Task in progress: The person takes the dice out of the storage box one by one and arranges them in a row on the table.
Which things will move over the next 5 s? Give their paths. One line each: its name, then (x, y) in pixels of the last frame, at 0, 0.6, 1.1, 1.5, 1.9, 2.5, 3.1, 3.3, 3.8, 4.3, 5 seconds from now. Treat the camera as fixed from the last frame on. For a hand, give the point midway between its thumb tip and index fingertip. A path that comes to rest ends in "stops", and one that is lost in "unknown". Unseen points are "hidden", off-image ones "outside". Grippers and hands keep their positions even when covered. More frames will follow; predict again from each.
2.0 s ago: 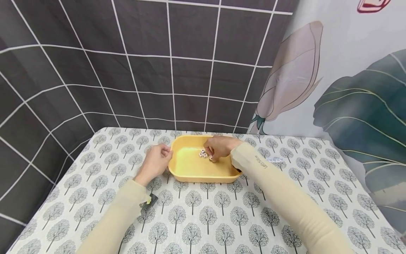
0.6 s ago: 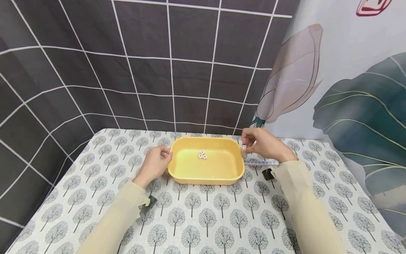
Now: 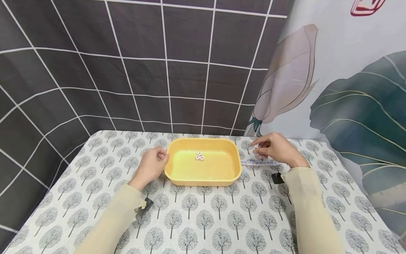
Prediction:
small white die: (256, 147) (269, 148) (279, 149) (283, 155) (285, 161) (283, 163) stops
right hand: (256, 150) (271, 150) (284, 152) (289, 158) (288, 164) (286, 165) (286, 163) (284, 160) (266, 147) (244, 141) (210, 148)

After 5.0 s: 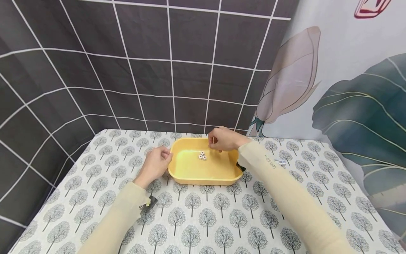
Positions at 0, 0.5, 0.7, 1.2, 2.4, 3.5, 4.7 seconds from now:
small white die: (205, 157) (205, 157) (206, 157) (207, 157) (216, 147) (243, 147) (277, 149)
right hand: (213, 148) (208, 160) (206, 160) (213, 157) (217, 152) (246, 149) (282, 152)

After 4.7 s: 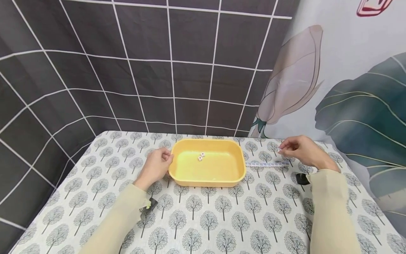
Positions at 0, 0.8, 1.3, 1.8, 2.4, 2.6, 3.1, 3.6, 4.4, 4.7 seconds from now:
small white die: (279, 150) (292, 160) (291, 163) stops
right hand: (284, 153) (299, 162) (297, 165) (293, 165) (286, 149) (278, 144) (250, 141) (221, 145) (201, 159) (201, 160)

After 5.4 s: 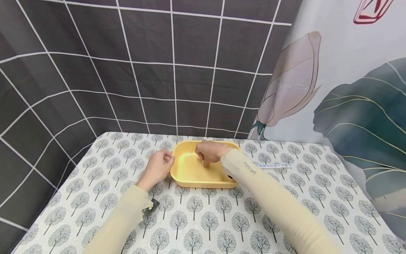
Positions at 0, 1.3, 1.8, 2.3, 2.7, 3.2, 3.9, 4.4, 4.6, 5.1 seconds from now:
small white die: hidden (235, 148) (245, 150) (252, 151) (261, 149) (272, 148) (286, 149) (293, 152) (296, 155) (295, 163)
right hand: (208, 163) (237, 151) (247, 152) (254, 153) (265, 152) (276, 151) (292, 151) (298, 153) (300, 155) (299, 163)

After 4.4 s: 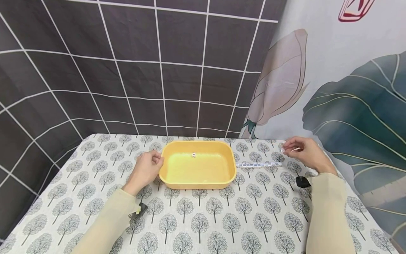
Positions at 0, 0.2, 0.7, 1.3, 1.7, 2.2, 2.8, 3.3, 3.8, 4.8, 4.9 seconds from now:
small white die: (283, 150) (285, 153) (285, 161) stops
right hand: (288, 151) (290, 154) (289, 162) (288, 165) (288, 165) (289, 156) (263, 144) (234, 137) (212, 141) (196, 157) (195, 158)

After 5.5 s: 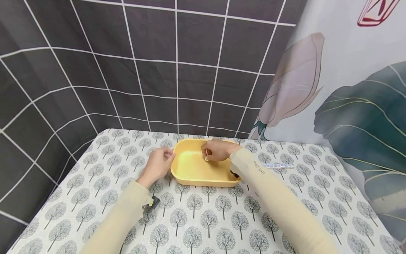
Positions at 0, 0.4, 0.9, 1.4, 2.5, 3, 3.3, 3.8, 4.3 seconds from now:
small white die: (207, 158) (211, 153) (223, 149) (241, 145) (270, 145) (279, 146) (288, 150) (296, 159) (298, 165)
right hand: (209, 160) (215, 154) (224, 150) (241, 147) (274, 148) (283, 148) (290, 151) (300, 162) (301, 167)

